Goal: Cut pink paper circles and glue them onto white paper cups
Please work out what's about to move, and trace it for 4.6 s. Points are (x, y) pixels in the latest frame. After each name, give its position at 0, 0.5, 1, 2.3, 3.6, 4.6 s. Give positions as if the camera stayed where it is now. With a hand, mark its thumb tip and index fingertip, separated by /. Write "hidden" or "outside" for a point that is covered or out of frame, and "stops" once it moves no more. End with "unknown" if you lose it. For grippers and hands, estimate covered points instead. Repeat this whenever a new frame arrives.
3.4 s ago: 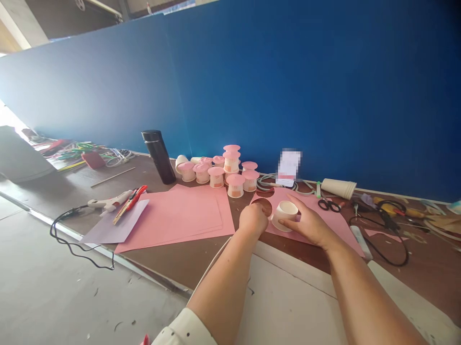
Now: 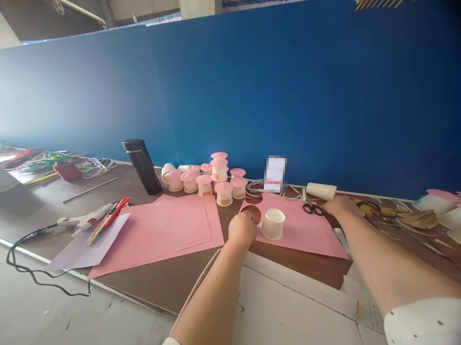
white marker with pink end: hidden (345, 197) (318, 213) (299, 206) (319, 207) (319, 211)
left hand: (252, 224)/(254, 221) (252, 226)/(255, 220) (252, 225)/(255, 221) (271, 205)/(270, 209) (251, 210)/(254, 208) (275, 208)/(273, 201)

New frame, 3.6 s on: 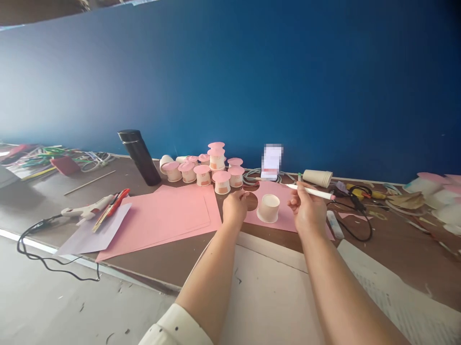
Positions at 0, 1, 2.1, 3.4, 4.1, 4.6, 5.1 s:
white marker with pink end: (312, 191) (313, 194) (311, 194) (299, 222) (287, 222) stops
left hand: (248, 197)/(251, 195) (270, 193)/(269, 187) (278, 208)/(272, 194) stops
right hand: (297, 183)/(297, 182) (300, 184)/(296, 186) (297, 186)/(295, 190) (288, 227)/(281, 226) (280, 228)/(273, 223) stops

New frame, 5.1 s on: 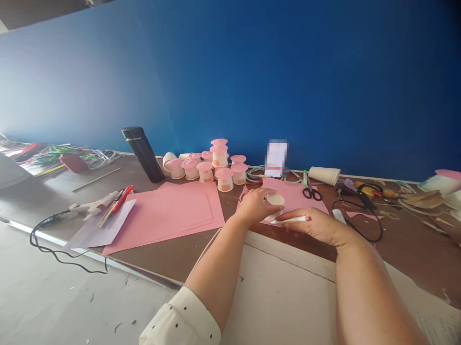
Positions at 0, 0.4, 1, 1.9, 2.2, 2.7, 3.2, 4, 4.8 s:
white marker with pink end: (291, 219) (294, 220) (299, 217) (300, 216) (303, 214) (304, 212) (305, 208) (300, 200) (297, 198)
right hand: (283, 224)/(276, 221) (285, 223)/(277, 221) (288, 221)/(281, 219) (289, 218)/(284, 217) (290, 216)/(286, 216) (291, 214)/(288, 214) (291, 209)/(294, 211) (290, 201)/(294, 207) (290, 198)/(291, 204)

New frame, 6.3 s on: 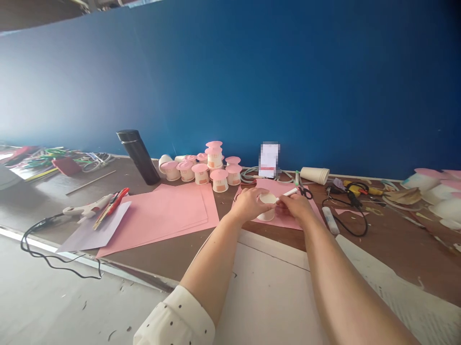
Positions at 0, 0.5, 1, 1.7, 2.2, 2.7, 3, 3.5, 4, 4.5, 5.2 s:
white marker with pink end: (287, 195) (289, 195) (290, 194) (287, 193) (282, 190) (274, 185) (274, 184) (272, 183) (270, 181) (301, 212) (265, 220)
right hand: (278, 198)/(277, 199) (277, 197)/(278, 200) (275, 197)/(280, 197) (273, 196)/(280, 195) (272, 191)/(271, 194) (264, 189)/(264, 189) unknown

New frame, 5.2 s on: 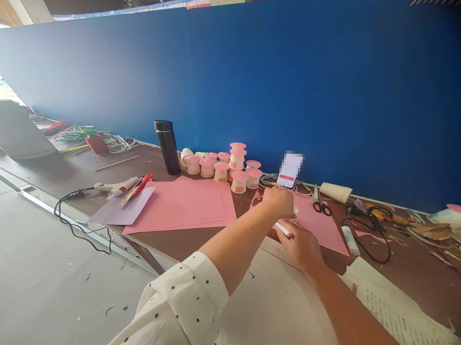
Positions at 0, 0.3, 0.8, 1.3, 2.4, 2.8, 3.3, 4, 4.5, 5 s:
white paper cup: (290, 213) (291, 215) (292, 214) (292, 214) (289, 217) (289, 217) (288, 217) (286, 217) (288, 217) (276, 171)
white marker with pink end: (283, 228) (282, 227) (282, 227) (283, 227) (292, 230) (295, 232) (301, 233) (335, 213) (328, 208) (326, 208)
left hand: (296, 217)/(288, 202) (297, 217)/(287, 200) (296, 217)/(288, 201) (295, 217)/(287, 201) (295, 217)/(288, 201) (297, 217)/(288, 200) (297, 217)/(287, 201) (297, 217)/(286, 204) (295, 216)/(287, 209) (271, 167)/(267, 167)
right hand: (279, 228)/(274, 221) (279, 227)/(273, 221) (281, 226)/(275, 223) (281, 226)/(274, 222) (287, 230)/(282, 226) (293, 233)/(285, 228) (296, 235)/(290, 228) (326, 205)/(326, 197) (320, 204)/(322, 197) (318, 205)/(319, 197)

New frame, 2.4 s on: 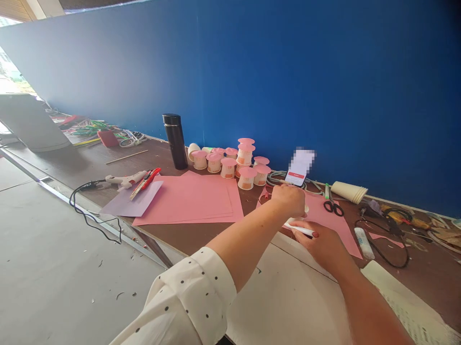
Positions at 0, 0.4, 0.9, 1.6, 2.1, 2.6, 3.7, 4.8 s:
white paper cup: (298, 216) (298, 216) (297, 216) (295, 216) (297, 215) (286, 167) (276, 179) (280, 181)
white marker with pink end: (301, 229) (304, 231) (311, 232) (349, 214) (341, 208) (338, 208) (325, 207) (321, 206)
left hand: (305, 216)/(297, 200) (307, 216)/(297, 199) (307, 216)/(297, 200) (307, 216)/(295, 202) (305, 215)/(296, 207) (281, 163)/(277, 164) (276, 191)/(268, 180) (277, 192)/(272, 182)
right hand: (296, 229)/(290, 225) (302, 233)/(294, 227) (305, 234)/(298, 227) (339, 204)/(340, 196) (332, 204)/(335, 197) (331, 204)/(332, 196) (319, 199)/(313, 197) (316, 199)/(311, 196)

